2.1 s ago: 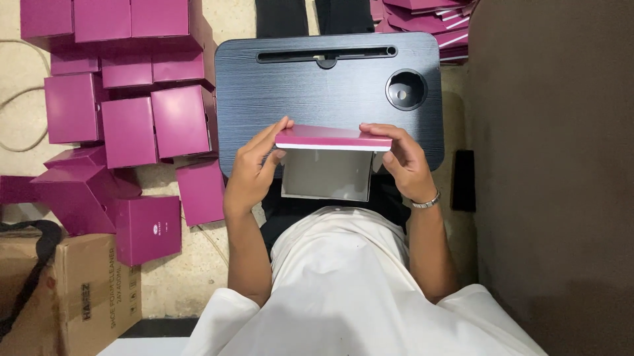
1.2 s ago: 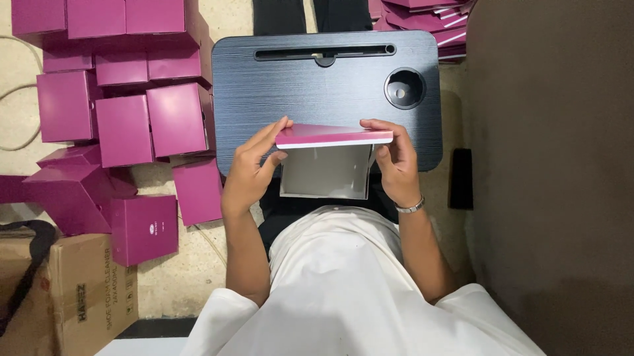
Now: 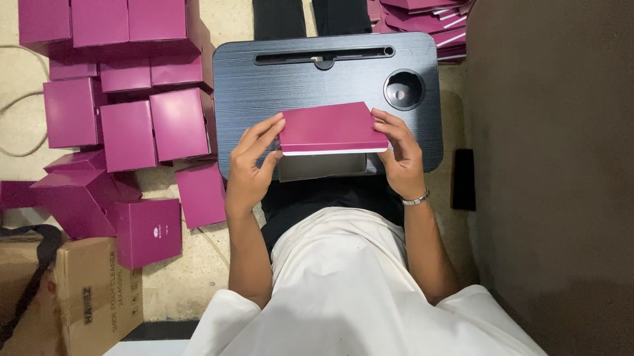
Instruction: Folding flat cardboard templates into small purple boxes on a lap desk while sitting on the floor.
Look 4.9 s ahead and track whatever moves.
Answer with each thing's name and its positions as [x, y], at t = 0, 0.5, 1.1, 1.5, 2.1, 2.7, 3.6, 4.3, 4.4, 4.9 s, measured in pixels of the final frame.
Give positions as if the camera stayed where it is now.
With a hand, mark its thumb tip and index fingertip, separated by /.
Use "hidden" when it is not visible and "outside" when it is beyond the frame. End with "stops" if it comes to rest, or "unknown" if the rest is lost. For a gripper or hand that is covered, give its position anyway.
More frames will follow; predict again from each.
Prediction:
left hand: [283, 147]/[286, 120] [275, 144]/[281, 116] [282, 149]/[282, 118] [283, 148]/[280, 119] [285, 146]/[278, 118] [289, 149]/[279, 120] [282, 144]/[277, 121] [286, 148]/[277, 125] stops

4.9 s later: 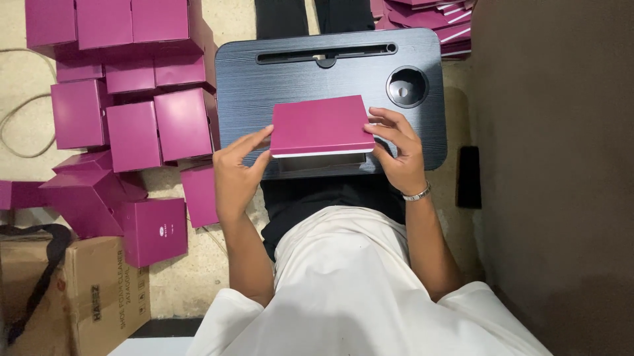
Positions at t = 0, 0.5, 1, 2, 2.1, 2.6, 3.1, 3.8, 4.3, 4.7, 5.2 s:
purple cardboard box: [321, 131] [323, 130] [322, 124] [322, 119] [320, 118] [314, 127] [310, 117] [168, 127] [163, 200] [186, 189] [198, 180]
left hand: [272, 150]/[273, 127] [293, 178]/[286, 130] [300, 170]/[291, 128] [294, 157]/[293, 130] [294, 155]/[277, 108] [320, 182]/[300, 107] [315, 159]/[313, 96] [200, 143]/[132, 120] [179, 212]/[130, 197] [213, 193]/[153, 177] [201, 187]/[147, 172]
right hand: [362, 142]/[362, 124] [368, 154]/[355, 135] [355, 151]/[355, 135] [366, 139]/[370, 112] [365, 135]/[371, 106] [355, 141]/[362, 102] [359, 139]/[359, 107] [372, 131]/[369, 105] [373, 128]/[371, 106] stops

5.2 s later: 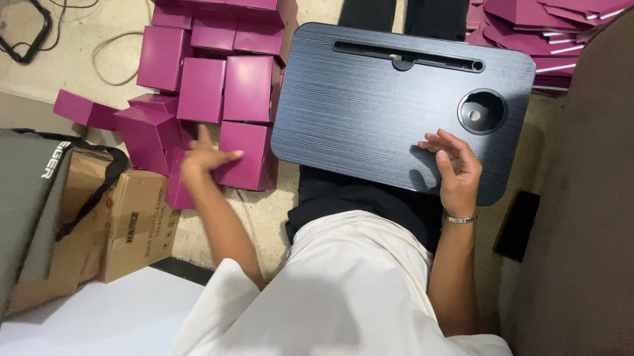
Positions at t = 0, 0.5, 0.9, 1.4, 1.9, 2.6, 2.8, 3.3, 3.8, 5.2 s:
purple box with white logo: [178, 188] [198, 180] [186, 150] [213, 149] [212, 147] [212, 147] [212, 147] [212, 147] [212, 147] [196, 134]
purple cardboard box: [148, 138] [148, 138] [148, 138] [148, 138] [140, 124] [114, 100] [122, 106] [133, 116] [145, 125] [144, 124]
left hand: [246, 157]/[204, 129] [201, 180]/[173, 159] [187, 150]/[159, 133] [206, 141]/[203, 140] [165, 135]/[105, 118] [142, 104]/[84, 86] [149, 103]/[100, 84] [160, 118]/[106, 94] [175, 125]/[132, 102] [222, 143]/[202, 125]
right hand: [438, 150]/[437, 130] [437, 149]/[436, 130] [437, 147]/[435, 129] [438, 145]/[436, 127] [432, 139]/[434, 122] [430, 134]/[429, 119] [431, 132]/[431, 117] [434, 131]/[434, 117] [436, 133]/[436, 119] [443, 131]/[442, 117]

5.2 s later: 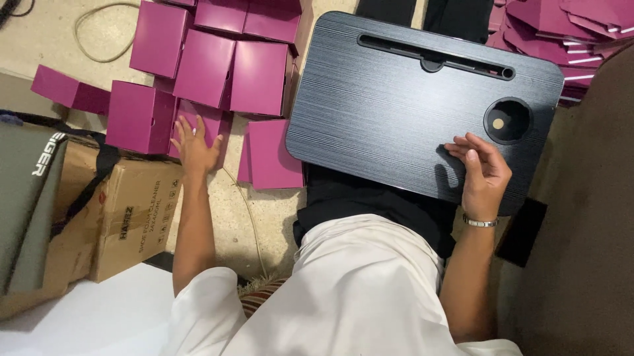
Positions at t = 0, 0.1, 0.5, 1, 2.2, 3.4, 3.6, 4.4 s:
purple cardboard box: [274, 154] [274, 154] [274, 156] [273, 148] [276, 160] [230, 146] stops
purple cardboard box: [245, 161] [245, 161] [242, 145] [238, 141] [237, 143] hidden hidden hidden
left hand: [222, 139]/[200, 117] [230, 143]/[207, 116] [256, 201]/[255, 154] [267, 185]/[248, 140] [240, 170]/[236, 144] [285, 114]/[266, 77] [278, 104]/[264, 68] [292, 93]/[260, 63]

